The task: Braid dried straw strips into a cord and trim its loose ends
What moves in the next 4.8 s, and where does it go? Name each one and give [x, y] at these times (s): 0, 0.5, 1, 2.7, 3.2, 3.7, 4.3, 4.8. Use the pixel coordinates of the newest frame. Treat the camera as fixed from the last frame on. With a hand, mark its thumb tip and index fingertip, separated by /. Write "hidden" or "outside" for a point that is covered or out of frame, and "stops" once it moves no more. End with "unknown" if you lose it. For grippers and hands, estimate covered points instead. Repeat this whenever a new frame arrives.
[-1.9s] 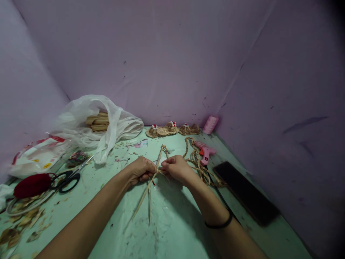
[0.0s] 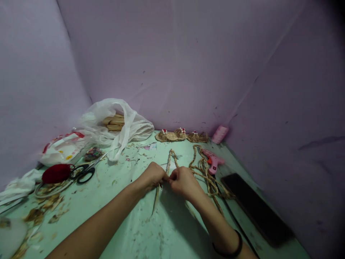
left hand: [167, 180]/[164, 178] [167, 177]/[165, 177] [162, 180]/[162, 184] [167, 178]/[164, 178] [162, 181]/[163, 185] [171, 189]/[172, 190] [166, 182]/[163, 184] [167, 180]/[165, 181]
right hand: [171, 181]/[169, 184] [174, 171]/[172, 174] [169, 180]/[169, 181] [169, 180]/[169, 183] [167, 179]/[170, 181] [171, 181]/[168, 181] [170, 183]/[168, 181] [170, 186]/[168, 187]

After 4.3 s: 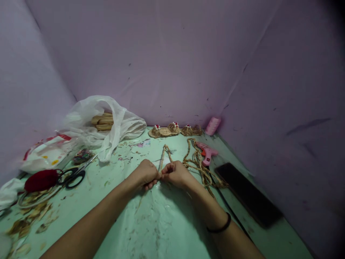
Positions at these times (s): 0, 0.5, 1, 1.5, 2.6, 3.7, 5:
left hand: [160, 178]/[157, 181] [160, 177]/[159, 178] [159, 174]/[158, 175] [157, 178]/[158, 182] [163, 178]/[159, 181] [158, 180]/[155, 180] [157, 186]/[156, 189]
right hand: [164, 179]/[162, 177] [164, 182]/[163, 183] [165, 170]/[165, 177] [162, 175]/[163, 178] [161, 178]/[161, 180] stops

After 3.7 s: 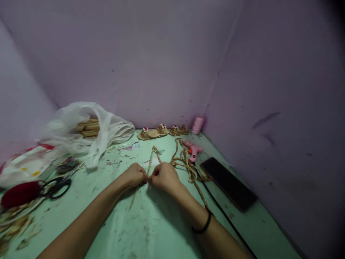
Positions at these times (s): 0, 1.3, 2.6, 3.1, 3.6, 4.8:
left hand: [146, 180]/[143, 181] [144, 187]/[144, 190] [147, 181]/[145, 185] [146, 182]/[143, 183] unknown

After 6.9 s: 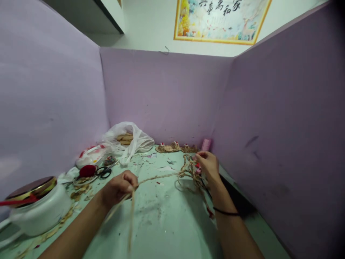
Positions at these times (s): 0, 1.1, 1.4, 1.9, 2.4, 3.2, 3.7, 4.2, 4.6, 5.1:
braided straw cord: [171, 175] [142, 188] [152, 174] [153, 178] [158, 170] [151, 181] [151, 184] stops
left hand: [131, 188]/[134, 191] [140, 186]/[139, 190] [136, 165]/[136, 165] [145, 156]/[150, 153] [150, 179]/[155, 180] [154, 164]/[153, 166] [156, 166]/[155, 170] [155, 164]/[152, 172] [153, 167]/[155, 170] [150, 168]/[155, 170]

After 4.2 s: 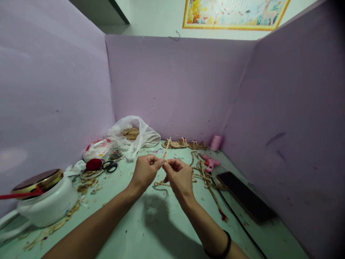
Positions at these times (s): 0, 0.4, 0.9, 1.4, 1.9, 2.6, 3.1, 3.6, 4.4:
left hand: [164, 160]/[160, 168] [162, 163]/[164, 167] [158, 164]/[164, 167] [160, 160]/[164, 160] [160, 167]/[163, 168] [159, 165]/[161, 170] [156, 156]/[157, 159] [153, 154]/[153, 156] [160, 151]/[156, 162]
right hand: [163, 161]/[164, 165] [166, 162]/[169, 163] [162, 163]/[163, 163] [159, 166]/[160, 169] [162, 165]/[165, 166] [162, 163]/[165, 164] [164, 162]/[166, 162] [162, 162]/[160, 162] [168, 158]/[168, 159]

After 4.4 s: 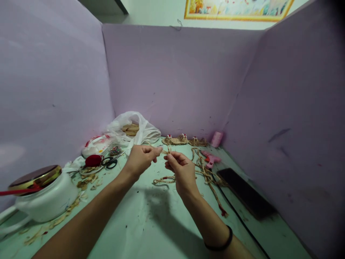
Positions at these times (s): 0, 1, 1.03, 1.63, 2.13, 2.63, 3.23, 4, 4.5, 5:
braided straw cord: [162, 181] [161, 181] [161, 181] [163, 180] [155, 152] [145, 140] [159, 150] [158, 167] [156, 171] [157, 174]
left hand: [160, 148]/[156, 159] [161, 155]/[161, 161] [163, 157]/[163, 164] [156, 148]/[154, 151] [76, 125]/[68, 123] [108, 126]/[108, 126] [157, 165]/[157, 169] [153, 186]/[156, 188] [156, 180]/[158, 181] [157, 181]/[160, 181]
right hand: [168, 155]/[168, 155] [168, 154]/[165, 159] [167, 155]/[165, 161] [161, 161]/[159, 165] [179, 160]/[179, 169] [177, 124]/[177, 127] [179, 147]/[174, 145] [160, 197]/[157, 198] [157, 207]/[153, 205] [157, 204]/[160, 208]

